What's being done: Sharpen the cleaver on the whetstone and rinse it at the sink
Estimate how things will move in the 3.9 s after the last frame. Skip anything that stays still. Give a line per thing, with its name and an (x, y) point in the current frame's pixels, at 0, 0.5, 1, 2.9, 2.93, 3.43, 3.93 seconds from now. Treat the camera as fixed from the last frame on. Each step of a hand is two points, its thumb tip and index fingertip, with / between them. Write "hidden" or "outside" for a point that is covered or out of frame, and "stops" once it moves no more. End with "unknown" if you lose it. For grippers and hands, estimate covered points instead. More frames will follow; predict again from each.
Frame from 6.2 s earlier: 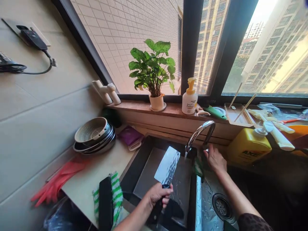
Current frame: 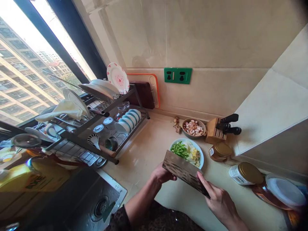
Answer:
steel cleaver with black handle: (183, 170) (177, 173) (176, 171) (178, 166) (180, 164) (195, 156) (199, 158)
right hand: (213, 194)/(200, 172) (205, 196)/(193, 173) (201, 195)/(190, 172) (203, 189)/(192, 167) (203, 188)/(193, 167) (207, 179)/(205, 168) (211, 183)/(209, 171)

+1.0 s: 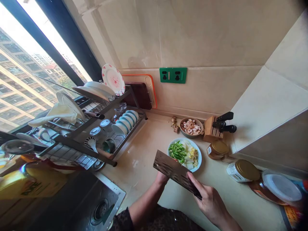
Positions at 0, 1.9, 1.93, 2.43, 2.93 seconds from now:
steel cleaver with black handle: (174, 171) (176, 166) (178, 164) (192, 155) (197, 157)
left hand: (174, 161)/(176, 162) (176, 157)/(175, 156) (176, 157)/(176, 157) (181, 157)/(182, 154) (185, 164)/(182, 165)
right hand: (199, 194)/(188, 171) (201, 188)/(189, 166) (202, 187)/(190, 167) (205, 178)/(203, 166) (208, 182)/(207, 169)

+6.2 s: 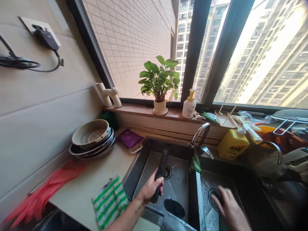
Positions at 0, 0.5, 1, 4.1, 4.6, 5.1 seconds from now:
black whetstone: (160, 175) (180, 161) (177, 168) (142, 108) stops
chrome faucet lever: (207, 152) (203, 147) (201, 147) hidden hidden hidden
left hand: (158, 177)/(163, 178) (179, 169)/(178, 157) (185, 168)/(182, 161) (145, 110)/(143, 109) unknown
right hand: (212, 194)/(213, 187) (203, 145)/(203, 151) (202, 144)/(202, 151) unknown

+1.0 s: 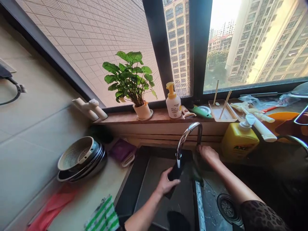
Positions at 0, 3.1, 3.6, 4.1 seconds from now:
black whetstone: (173, 178) (128, 115) stops
left hand: (180, 181)/(176, 171) (128, 118)/(127, 117) unknown

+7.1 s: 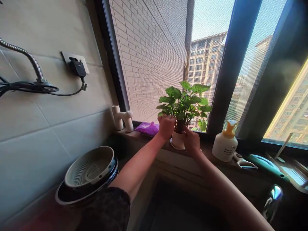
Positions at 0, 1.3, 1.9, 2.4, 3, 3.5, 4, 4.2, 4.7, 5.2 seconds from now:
left hand: (174, 121)/(176, 123) (173, 130)/(178, 125) (172, 124)/(175, 122) (175, 122)/(175, 125) (176, 120)/(179, 119) (175, 120)/(177, 120) (175, 122)/(175, 123) (175, 125)/(176, 126) (177, 128)/(178, 126) (176, 131)/(176, 135)
right hand: (184, 132)/(181, 126) (188, 141)/(183, 131) (190, 133)/(188, 129) (183, 130)/(181, 131) (184, 128)/(182, 129) (180, 126)/(183, 126) unknown

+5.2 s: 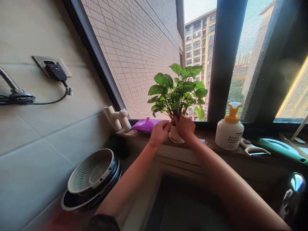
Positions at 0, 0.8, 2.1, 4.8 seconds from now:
left hand: (171, 124)/(172, 129) (171, 146)/(173, 148) unknown

